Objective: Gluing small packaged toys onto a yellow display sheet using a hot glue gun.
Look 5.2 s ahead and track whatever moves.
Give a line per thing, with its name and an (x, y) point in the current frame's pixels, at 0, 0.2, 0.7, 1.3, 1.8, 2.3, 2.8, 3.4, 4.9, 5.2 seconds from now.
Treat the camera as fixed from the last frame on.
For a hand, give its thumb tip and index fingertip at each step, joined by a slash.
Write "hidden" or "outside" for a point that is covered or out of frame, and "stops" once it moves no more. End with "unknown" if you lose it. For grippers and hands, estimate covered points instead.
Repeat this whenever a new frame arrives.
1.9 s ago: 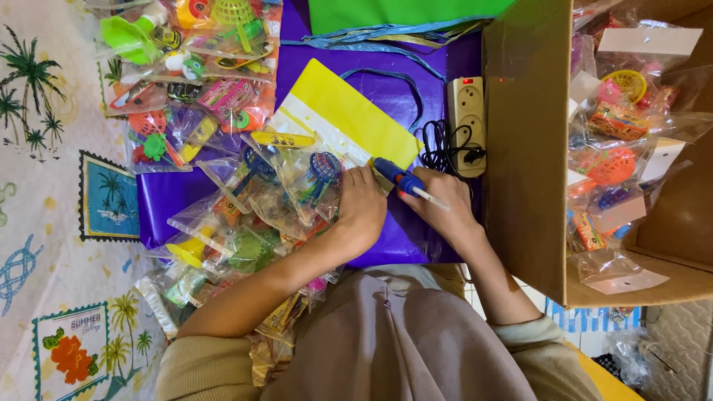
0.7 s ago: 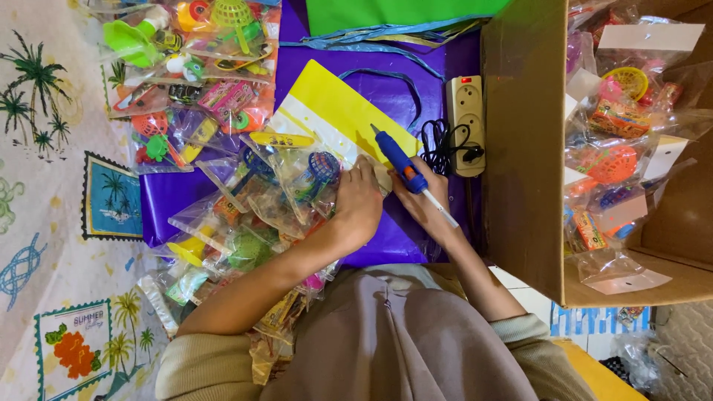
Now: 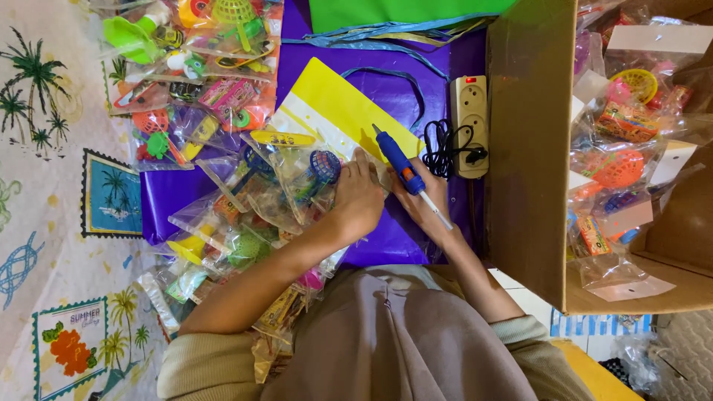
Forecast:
blue hot glue gun: (400, 163) (402, 161) (402, 160) (405, 159) (451, 175) (443, 184) (439, 193) (428, 189) (405, 173) (408, 176)
clear toy packet with green candy box: (328, 200) (328, 200) (327, 200) (326, 199) (329, 199) (343, 195) (343, 198) (335, 191) (333, 183) (332, 183)
left hand: (375, 183)/(371, 161) (375, 182)/(371, 161) (377, 183)/(371, 161) (376, 185)/(371, 161) (389, 202)/(365, 178) (384, 196)/(377, 180) (382, 181)/(373, 181) (373, 167)/(361, 166) (361, 148)/(349, 161) (359, 149)/(347, 161)
right hand: (392, 175)/(394, 172) (393, 173)/(393, 171) (392, 173)/(395, 172) (395, 170)/(394, 168) (442, 186)/(439, 185) (436, 194)/(434, 193) (433, 205)/(433, 204) (421, 204)/(430, 202) (401, 189)/(410, 189) (404, 192)/(413, 191)

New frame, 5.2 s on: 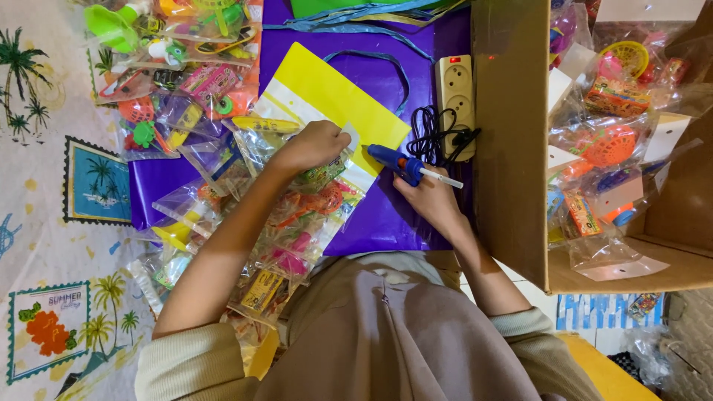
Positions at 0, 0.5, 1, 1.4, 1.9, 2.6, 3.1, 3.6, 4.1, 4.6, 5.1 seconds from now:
blue hot glue gun: (398, 164) (402, 171) (424, 167) (411, 148) (337, 105) (332, 118) (357, 97) (359, 121) (442, 156) (433, 187) (415, 184)
clear toy packet with green candy box: (322, 174) (323, 177) (321, 189) (328, 196) (329, 196) (335, 193) (334, 191) (333, 189) (336, 188) (331, 189) (330, 189)
left hand: (348, 138)/(337, 151) (356, 143)/(341, 159) (379, 178)/(358, 154) (373, 188)/(361, 164) (371, 185)/(368, 168) (373, 186)/(370, 177) (374, 184)/(371, 171) (375, 182)/(369, 169) (382, 176)/(374, 170) (371, 168)/(373, 174) (364, 166)/(359, 161)
right hand: (394, 181)/(404, 179) (399, 189)/(412, 183) (420, 183)/(429, 182) (398, 165)/(403, 159) (338, 124)/(346, 110) (334, 135)/(353, 127) (346, 118)/(357, 113) (359, 142)/(371, 124) (424, 166)/(416, 169) (420, 200)/(424, 192) (406, 194)/(416, 193)

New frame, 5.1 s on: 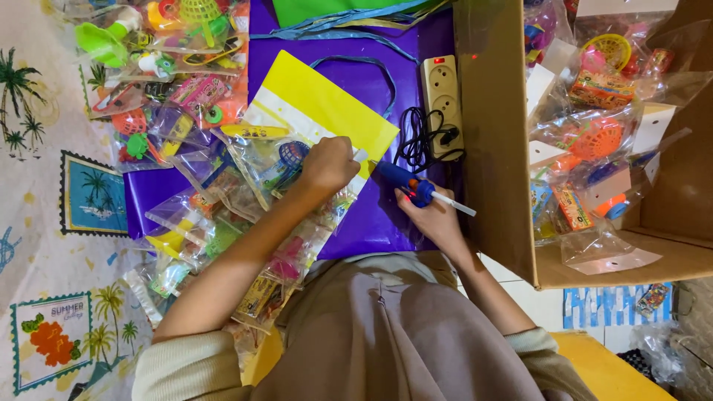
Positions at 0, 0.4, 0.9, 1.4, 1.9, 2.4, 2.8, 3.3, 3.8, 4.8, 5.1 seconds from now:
blue hot glue gun: (405, 183) (402, 182) (403, 182) (403, 182) (405, 183) (405, 184) (414, 178) (372, 124) (332, 134) (337, 129) (365, 130)
left hand: (355, 167)/(350, 163) (353, 164)/(348, 159) (354, 165)/(350, 159) (354, 165)/(350, 160) (356, 167)/(352, 163) (358, 170)/(356, 169) (363, 176)/(362, 175) (368, 194)/(367, 180) (371, 194)/(367, 186) (370, 192)/(367, 182) (369, 190)/(364, 180)
right hand: (396, 193)/(407, 192) (395, 196)/(406, 192) (392, 195)/(403, 194) (391, 194)/(404, 198) (395, 196)/(410, 201) (395, 198)/(406, 198) (407, 194)/(415, 188) (357, 141)/(368, 138) (338, 148)/(348, 142) (341, 151)/(355, 141) (362, 146)/(375, 148)

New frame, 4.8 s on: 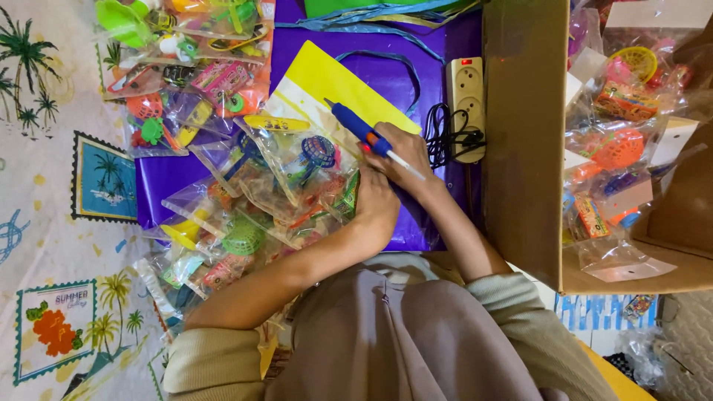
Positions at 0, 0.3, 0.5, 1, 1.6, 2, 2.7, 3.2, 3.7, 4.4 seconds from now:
blue hot glue gun: (361, 129) (389, 132) (415, 136) (424, 180) (413, 187) stops
clear packet with orange toy basket: (617, 150) (617, 150) (617, 150) (617, 150) (617, 150) (617, 150) (617, 150) (617, 150) (675, 196) (662, 191)
left hand: (387, 194)/(383, 183) (386, 192)/(380, 181) (383, 189)/(381, 177) (403, 245)/(391, 214) (390, 267)/(385, 234) (395, 266)/(394, 230) (446, 247)/(505, 202) (487, 270)/(566, 221) (525, 282)/(539, 227) (510, 275)/(537, 227)
right hand: (361, 151)/(376, 142) (384, 147)/(396, 150) (403, 148)/(410, 143) (421, 207)/(429, 173) (439, 218)/(432, 176) (434, 223)/(427, 174) (544, 258)/(573, 211) (548, 234)/(554, 176) (591, 187)/(591, 171) (534, 199)/(531, 162)

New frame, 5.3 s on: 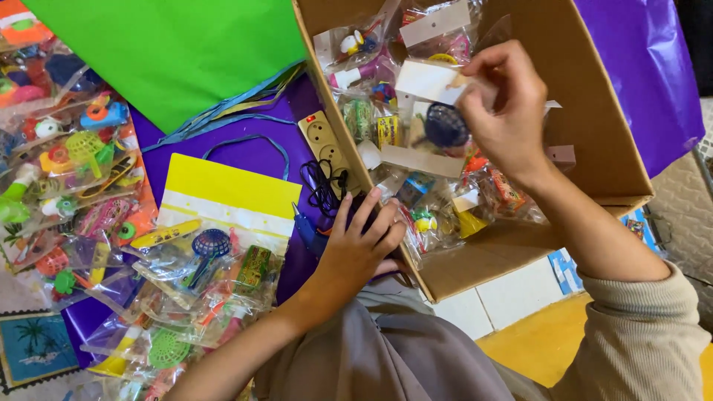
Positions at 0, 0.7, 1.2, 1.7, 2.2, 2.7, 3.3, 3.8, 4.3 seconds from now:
clear packet with dark blue toy basket: (446, 125) (392, 95) stops
clear toy packet with light blue candy box: (414, 187) (413, 181) (434, 174) (458, 167) (458, 149) (447, 146) stops
left hand: (402, 262)/(404, 220) (397, 259)/(406, 211) (409, 260)/(404, 214) (415, 261)/(407, 214) (418, 263)/(408, 216) (418, 263)/(406, 216) (417, 264)/(408, 214) (417, 269)/(407, 219) (415, 263)/(413, 215)
right hand: (473, 94)/(472, 69) (442, 191)/(407, 164) (476, 157)/(453, 145) (416, 191)/(415, 177) (428, 185)/(399, 181) (422, 202)/(409, 186) (431, 218)/(423, 210) (435, 214)/(423, 200) (441, 223)/(432, 217)

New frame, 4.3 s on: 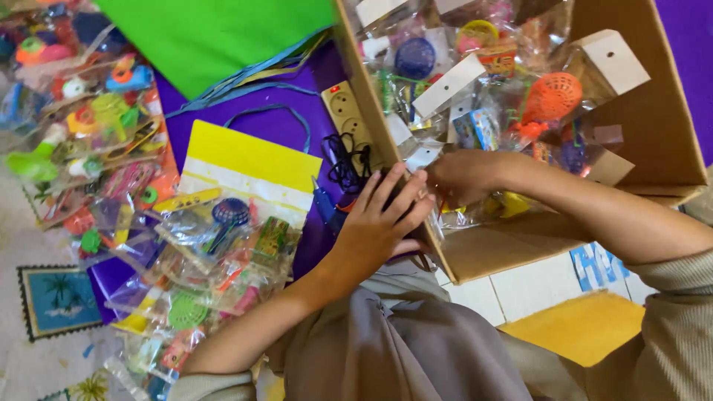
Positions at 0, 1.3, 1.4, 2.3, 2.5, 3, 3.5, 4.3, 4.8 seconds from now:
blue hot glue gun: (328, 208) (328, 208) (328, 208) (328, 208) (328, 208) (328, 208) (337, 213) (328, 180) (316, 188)
clear packet with red stick and small green, white and yellow toys: (448, 206) (383, 271) (360, 272) (302, 239) (275, 247) (254, 218) (250, 203) (219, 252) (225, 253)
left hand: (432, 244)/(435, 193) (373, 317)/(378, 269) (358, 299)/(355, 268) (279, 289)/(255, 264) (246, 248)/(210, 223) (243, 187)/(247, 192) (222, 175)/(224, 166) (195, 228)/(193, 214) (199, 230)/(202, 219)
right hand: (460, 206)/(451, 199) (388, 282)/(376, 260) (359, 285)/(343, 251) (322, 199)/(319, 194) (307, 198)/(297, 195) (363, 221)/(340, 197) (368, 229)/(349, 203) (329, 192)/(333, 187) (321, 192)/(322, 182)

